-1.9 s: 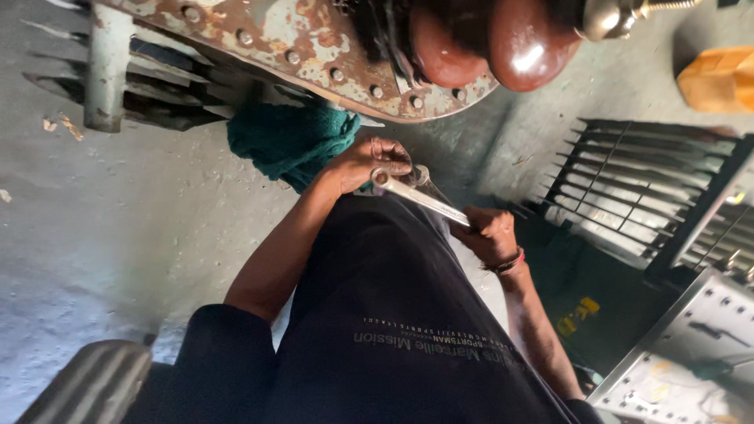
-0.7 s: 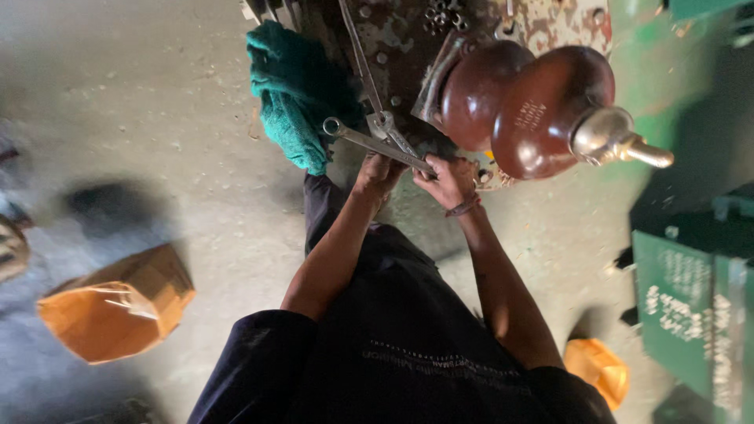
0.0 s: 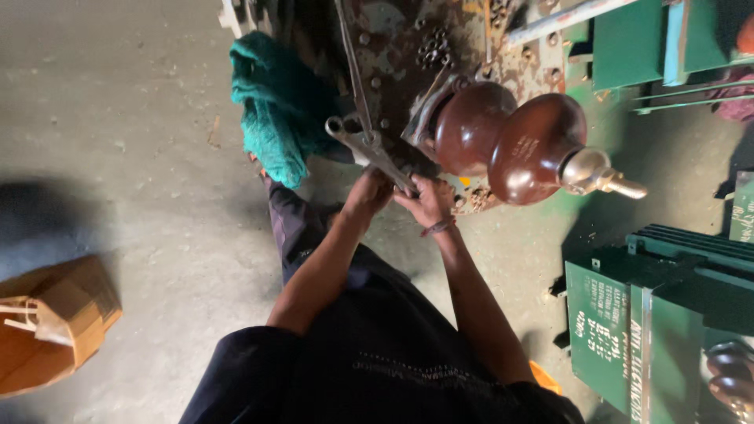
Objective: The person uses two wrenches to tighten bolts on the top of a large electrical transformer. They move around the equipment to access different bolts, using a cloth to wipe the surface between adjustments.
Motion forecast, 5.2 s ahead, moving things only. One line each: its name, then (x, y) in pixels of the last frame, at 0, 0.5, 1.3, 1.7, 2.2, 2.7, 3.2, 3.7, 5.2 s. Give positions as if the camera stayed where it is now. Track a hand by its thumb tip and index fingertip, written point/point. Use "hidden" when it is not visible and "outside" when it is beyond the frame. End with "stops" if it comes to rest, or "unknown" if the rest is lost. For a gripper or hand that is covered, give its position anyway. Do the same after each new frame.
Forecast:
long silver ring spanner: (383, 166) (385, 162) (383, 165) (381, 169) (382, 166) (377, 170) (392, 240) (409, 274) (457, 181)
shorter steel wrench: (390, 163) (393, 159) (392, 164) (389, 166) (389, 164) (387, 167) (384, 223) (338, 192) (382, 193)
left hand: (391, 155)/(398, 151) (396, 160)/(408, 153) (386, 162)/(393, 154) (387, 163)/(393, 152) (387, 153)/(397, 154) (376, 162)/(383, 156) (359, 183)/(363, 176) (371, 168)/(376, 167) (425, 150)/(406, 146)
right hand: (395, 196)/(413, 196) (394, 197)/(409, 191) (393, 196)/(404, 196) (394, 195)/(408, 197) (393, 197)/(406, 195) (391, 204)/(399, 205) (381, 259)/(399, 263) (416, 278)/(416, 292) (449, 175)/(459, 175)

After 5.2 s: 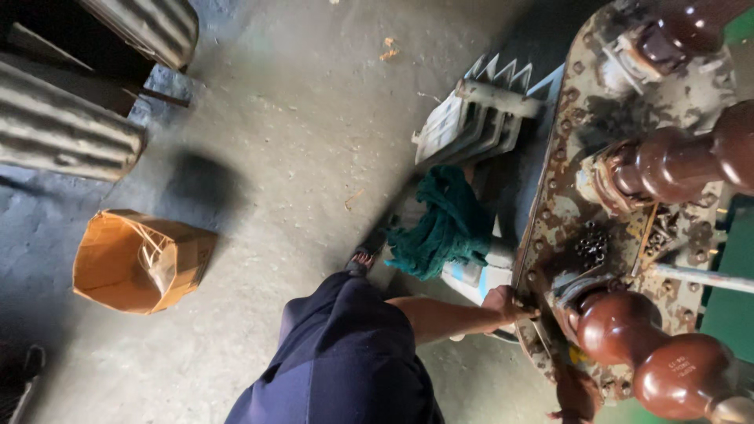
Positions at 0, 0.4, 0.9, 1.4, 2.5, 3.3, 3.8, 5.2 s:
long silver ring spanner: (554, 357) (534, 355) (555, 356) (547, 358) (486, 366) (524, 361) (531, 345) (516, 336)
shorter steel wrench: (483, 326) (482, 328) (493, 330) (493, 329) (484, 277) (480, 276) (440, 296) (428, 292)
left hand: (544, 315)/(523, 301) (545, 317)/(520, 304) (546, 318)/(520, 305) (540, 316)/(512, 316) (520, 304)/(504, 302) (531, 297)/(514, 288) (479, 282)/(473, 278) (476, 274)/(467, 269)
right hand: (550, 347)/(556, 352) (520, 346)/(529, 359) (544, 355)/(556, 372) (532, 356)/(544, 374) (477, 361)/(473, 389) (526, 369)/(548, 392) (520, 349)/(544, 363) (511, 331)/(522, 356)

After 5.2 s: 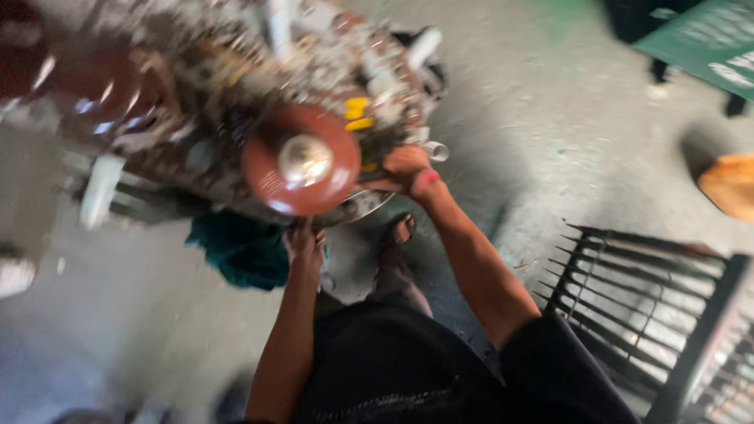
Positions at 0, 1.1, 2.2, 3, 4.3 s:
long silver ring spanner: (375, 179) (379, 187) (412, 234) (434, 270) (426, 302)
shorter steel wrench: (323, 261) (320, 237) (406, 246) (424, 259) (414, 285)
left hand: (310, 208)/(306, 214) (343, 230)/(341, 223) (391, 208)/(397, 206) (273, 140)/(254, 122) (389, 267)/(394, 260)
right hand: (367, 186)/(398, 173) (366, 192)/(391, 180) (412, 263)/(421, 257) (423, 283)/(446, 284) (423, 311)/(430, 305)

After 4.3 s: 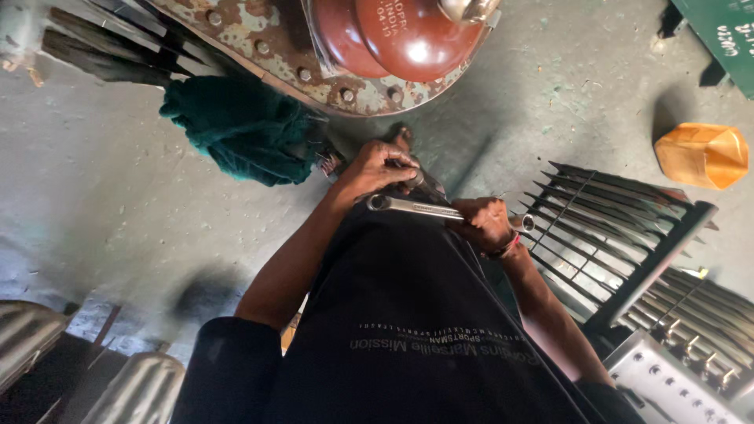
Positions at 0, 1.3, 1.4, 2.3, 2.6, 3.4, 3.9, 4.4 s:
long silver ring spanner: (448, 213) (368, 110) (371, 107) (371, 101) (370, 100) (364, 108) stops
shorter steel wrench: (438, 196) (366, 100) (364, 98) (362, 95) (361, 95) (355, 100) stops
left hand: (414, 174)/(418, 167) (344, 95)/(355, 91) (358, 90)/(369, 84) (352, 87)/(358, 74) (353, 85)/(363, 75) (362, 85)/(377, 81) (355, 94)/(368, 81) (362, 90)/(373, 85)
right hand: (444, 222)/(451, 217) (387, 112)/(403, 96) (389, 112)/(403, 96) (389, 108)/(398, 92) (391, 109)/(398, 93) (385, 112)/(392, 96) stops

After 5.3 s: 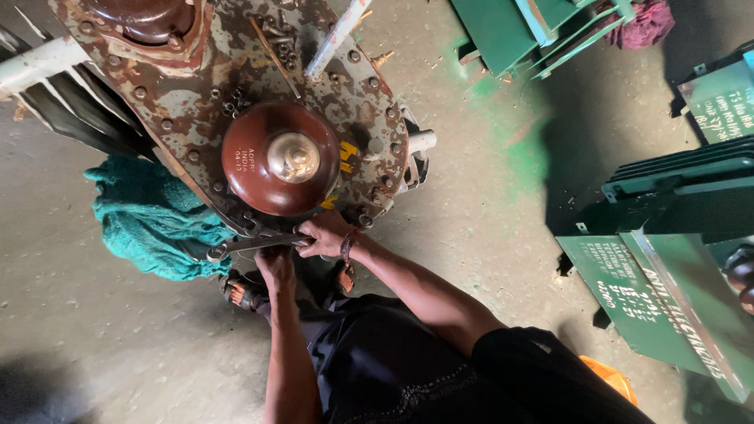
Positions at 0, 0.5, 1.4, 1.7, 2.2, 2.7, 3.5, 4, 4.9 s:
long silver ring spanner: (280, 241) (284, 240) (285, 230) (289, 230) (292, 227) (293, 222) (292, 225) stops
shorter steel wrench: (278, 233) (280, 232) (283, 223) (289, 223) (289, 218) (288, 212) (294, 217) stops
left hand: (290, 236)/(283, 233) (292, 231)/(285, 238) (293, 225)/(288, 224) (294, 225)/(289, 222) (291, 224)/(285, 219) (293, 219)/(278, 212) (296, 223)/(278, 209) (279, 214)/(288, 214) (288, 211)/(296, 205)
right hand: (301, 251)/(310, 242) (301, 249)/(314, 240) (302, 244)/(313, 234) stops

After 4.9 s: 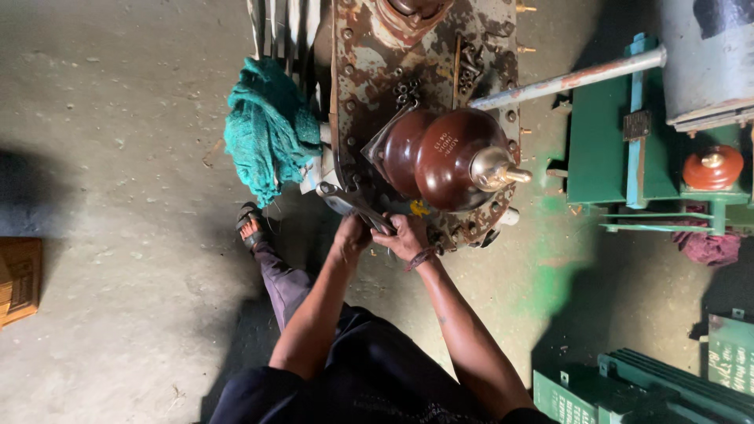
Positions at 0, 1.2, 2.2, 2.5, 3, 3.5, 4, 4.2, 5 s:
long silver ring spanner: (372, 217) (378, 217) (380, 217) (383, 216) (381, 217) (396, 280) (371, 273) (362, 268) (440, 248)
shorter steel wrench: (377, 211) (383, 213) (386, 212) (388, 211) (386, 212) (390, 267) (373, 264) (366, 262) (328, 250)
left hand: (370, 198)/(379, 198) (377, 210)/(375, 222) (373, 204)/(384, 204) (375, 205)/(382, 218) (373, 207)/(385, 208) (376, 209)/(381, 212) (362, 250)/(378, 250) (347, 252)/(355, 243) (366, 229)/(366, 230)
right hand: (371, 232)/(386, 232) (379, 233)/(393, 235) (379, 234)/(395, 235) (381, 233)/(399, 237) (380, 236)/(399, 238) (390, 288)/(406, 297) (372, 289)/(381, 291) (357, 288)/(363, 283) (425, 241)/(440, 227)

